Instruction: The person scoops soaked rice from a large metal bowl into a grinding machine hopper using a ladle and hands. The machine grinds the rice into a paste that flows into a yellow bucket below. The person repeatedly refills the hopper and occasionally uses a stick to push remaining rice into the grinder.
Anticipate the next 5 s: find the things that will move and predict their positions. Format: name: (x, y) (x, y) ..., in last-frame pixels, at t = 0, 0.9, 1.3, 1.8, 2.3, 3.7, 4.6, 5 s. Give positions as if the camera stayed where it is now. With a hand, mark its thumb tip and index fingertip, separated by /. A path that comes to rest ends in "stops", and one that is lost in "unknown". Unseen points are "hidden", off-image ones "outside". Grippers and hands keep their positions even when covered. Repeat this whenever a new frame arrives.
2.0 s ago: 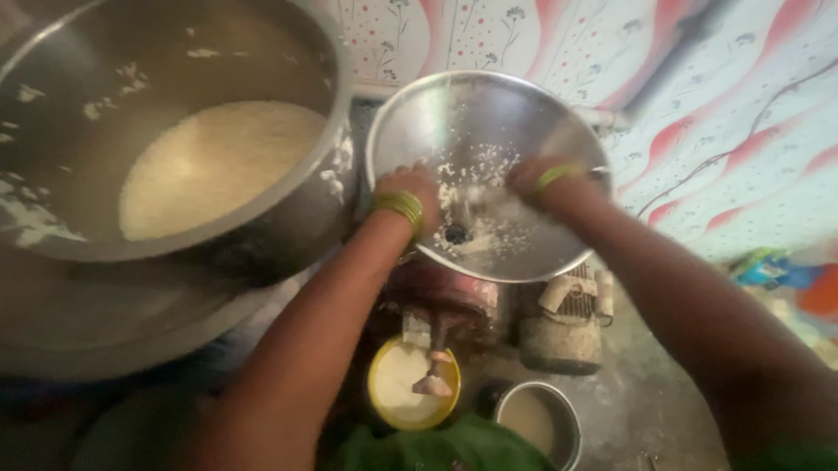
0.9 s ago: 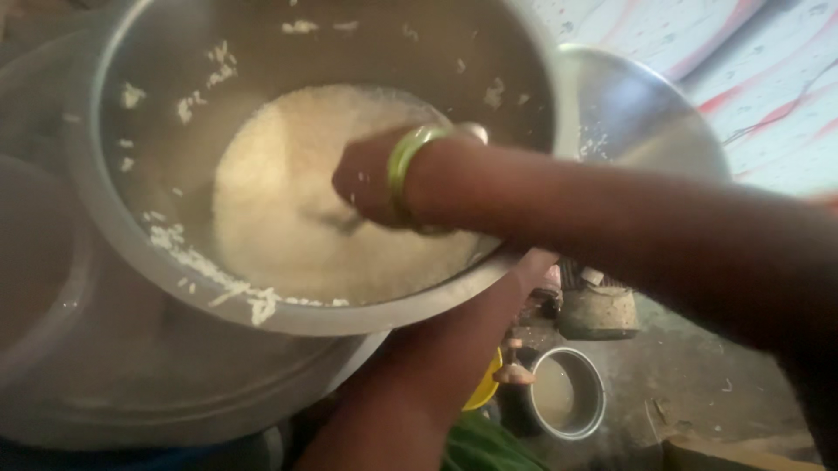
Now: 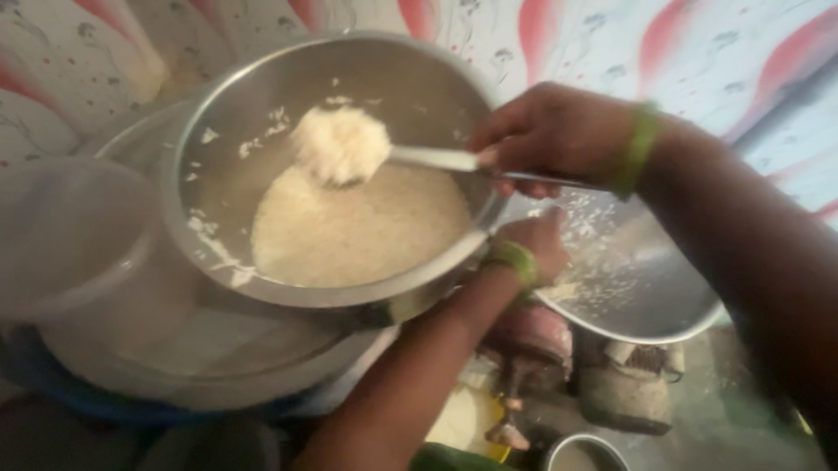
steel ladle: (426, 157) (567, 252) (555, 278) (562, 268) (571, 257) (568, 276) (557, 278) (561, 279)
left hand: (560, 247)/(555, 222) (597, 229)/(601, 245) (597, 263)/(585, 273) (604, 248)/(593, 256) (607, 230)/(597, 248) (604, 258)/(590, 266) (597, 258)/(576, 261) (600, 259)/(581, 265)
right hand: (493, 165)/(477, 179) (618, 234)/(620, 226) (606, 235)/(610, 211) (624, 227)/(626, 212) (622, 228)/(620, 218) (620, 231)/(611, 229) (623, 250)/(617, 236) (627, 240)/(627, 229)

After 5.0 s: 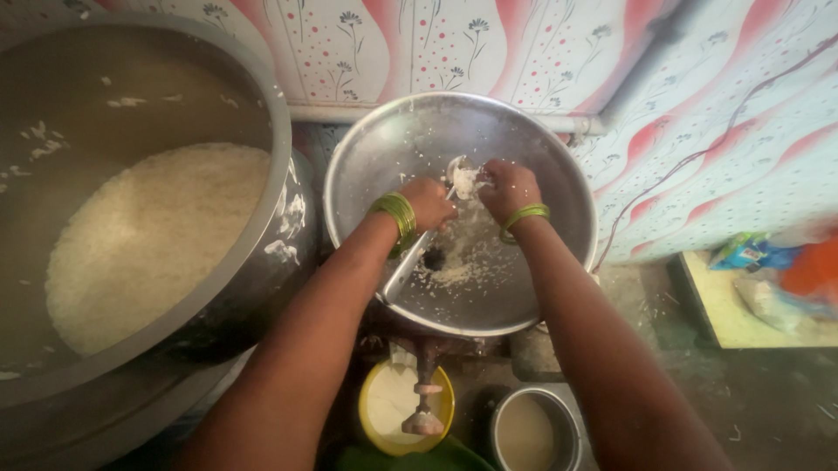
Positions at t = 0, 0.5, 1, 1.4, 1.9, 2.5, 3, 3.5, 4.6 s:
steel ladle: (423, 242) (432, 244) (426, 247) (424, 243) (427, 235) (456, 188) (470, 240) (452, 255) hidden
left hand: (455, 213)/(442, 222) (458, 220)/(450, 230) (454, 218)/(443, 229) (453, 211)/(441, 220) (447, 195)/(431, 202) (423, 176)/(416, 177) (420, 194)/(422, 184) (418, 200)/(424, 197) (429, 189)/(432, 168)
right hand: (484, 186)/(483, 175) (468, 194)/(473, 179) (476, 194)/(474, 182) (481, 191)/(477, 183) (463, 200)/(466, 203) (476, 217)/(470, 205) (500, 243)/(499, 229) (477, 257)/(477, 243) unknown

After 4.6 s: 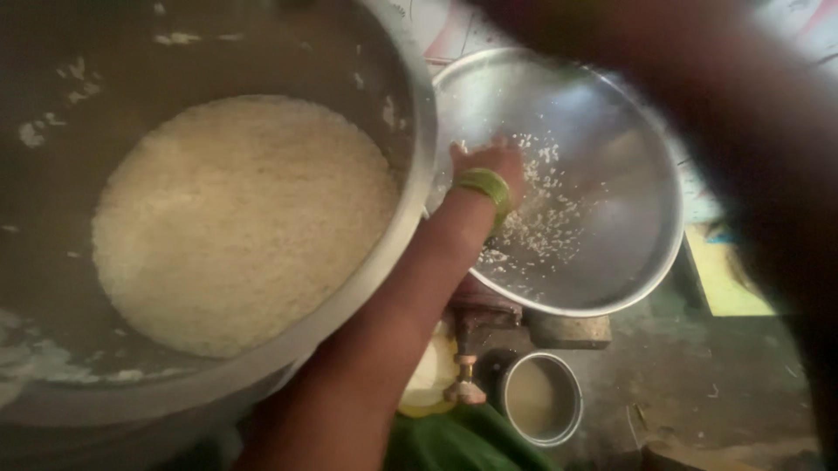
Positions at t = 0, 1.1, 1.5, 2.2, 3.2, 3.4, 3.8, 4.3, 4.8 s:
steel ladle: hidden (283, 263) (314, 200) (587, 174) (497, 216) stops
left hand: (514, 176)/(512, 152) (541, 150)/(540, 126) (521, 167)/(523, 150) (548, 157)/(552, 168) (526, 181)/(521, 197) (534, 173)/(529, 190) stops

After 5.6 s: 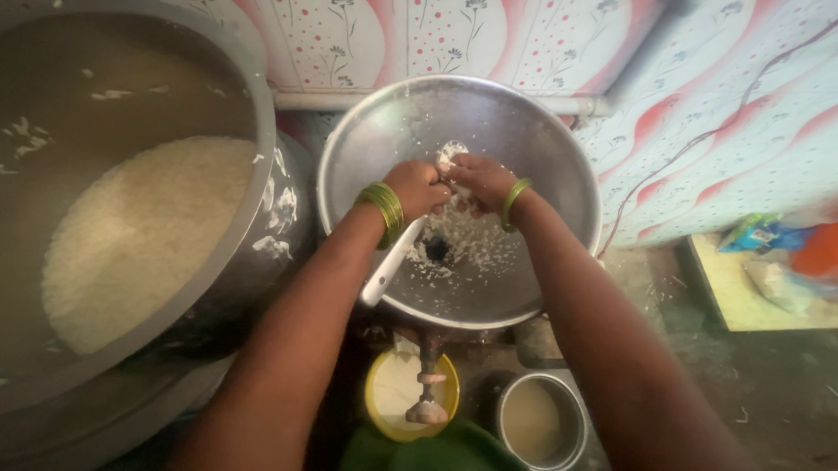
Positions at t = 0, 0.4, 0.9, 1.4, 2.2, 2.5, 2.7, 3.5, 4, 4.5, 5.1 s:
steel ladle: (415, 230) (416, 226) (416, 226) (417, 226) (416, 233) (411, 236) (407, 237) (410, 233) (422, 169) (486, 213) (504, 123)
left hand: (447, 193)/(447, 192) (441, 188)/(435, 196) (442, 189)/(433, 200) (441, 191)/(431, 202) (441, 196)/(432, 206) (441, 200)/(432, 211) (440, 201)/(431, 209) (428, 183)/(415, 190) (416, 156)/(414, 159) (418, 185)/(417, 163) (357, 203)/(361, 156)
right hand: (444, 168)/(444, 179) (462, 178)/(460, 167) (472, 176)/(470, 166) (475, 178)/(473, 170) (475, 173)/(460, 165) (448, 202)/(433, 180) (444, 203)/(438, 181) (462, 178)/(457, 171) (433, 190)/(431, 194) (486, 220)/(488, 219) (534, 132)/(526, 128)

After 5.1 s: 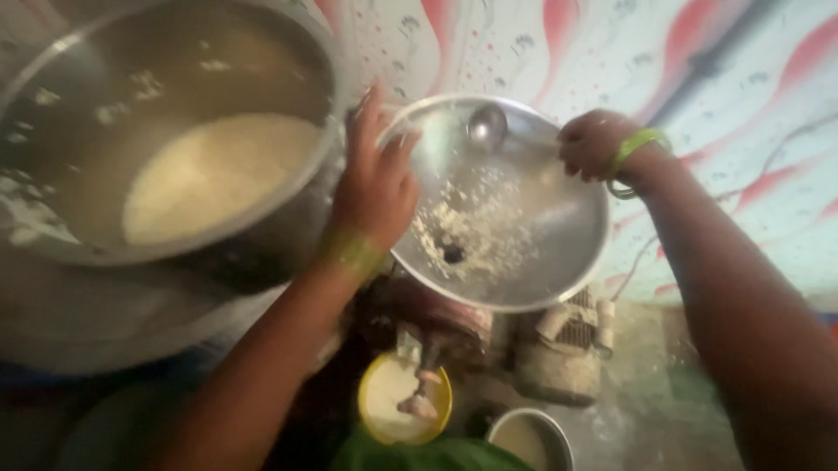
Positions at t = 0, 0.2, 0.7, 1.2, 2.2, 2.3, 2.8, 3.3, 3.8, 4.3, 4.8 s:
steel ladle: (537, 140) (468, 39) (329, 31) (357, 59) (354, 26) (348, 42) (325, 45) (291, 50) (485, 132) (430, 199) (424, 223)
large metal pot of soaked rice: (177, 144) (177, 144) (199, 129) (242, 32) (252, 16) (249, 16) (259, 24) (247, 35) stops
left hand: (397, 178)/(409, 138) (255, 259)/(225, 235) (68, 150)/(28, 82) outside (179, 32)/outside (179, 33)/outside (148, 11)/outside (196, 72)/(139, 59) (464, 118)/(464, 118) (451, 172)/(454, 179) (461, 200)/(465, 195)
right hand: (563, 151)/(557, 148) (499, 65)/(498, 67) (355, 66)/(377, 75) (369, 86)/(373, 128) (363, 33)/(363, 31) (361, 40)/(365, 45) (304, 114)/(305, 114) (326, 52)/(333, 67) (500, 154)/(497, 150) (464, 198)/(473, 196) (465, 176)/(471, 159)

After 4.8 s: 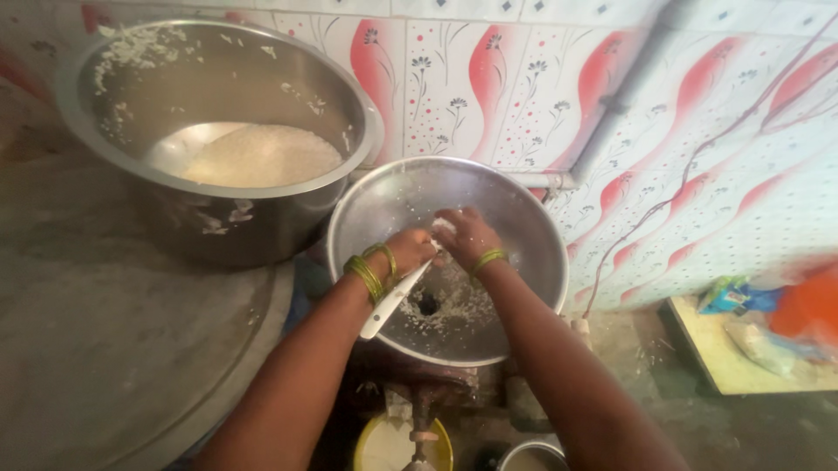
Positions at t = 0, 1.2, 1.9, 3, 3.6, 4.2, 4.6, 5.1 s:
steel ladle: (409, 281) (417, 266) (416, 265) (424, 287) (424, 255) (420, 253) (425, 260) (438, 271)
left hand: (439, 254)/(442, 249) (438, 240)/(439, 235) (434, 237)/(438, 233) (454, 261)/(449, 254) (446, 233)/(444, 226) (445, 231)/(443, 230) (448, 239)/(447, 239) (456, 246)/(453, 248)
right hand: (439, 232)/(441, 216) (478, 229)/(478, 216) (479, 232)/(475, 225) (469, 233)/(472, 221) (479, 237)/(476, 228) (476, 238)/(474, 230) (473, 223)/(469, 213) (465, 234)/(465, 221)

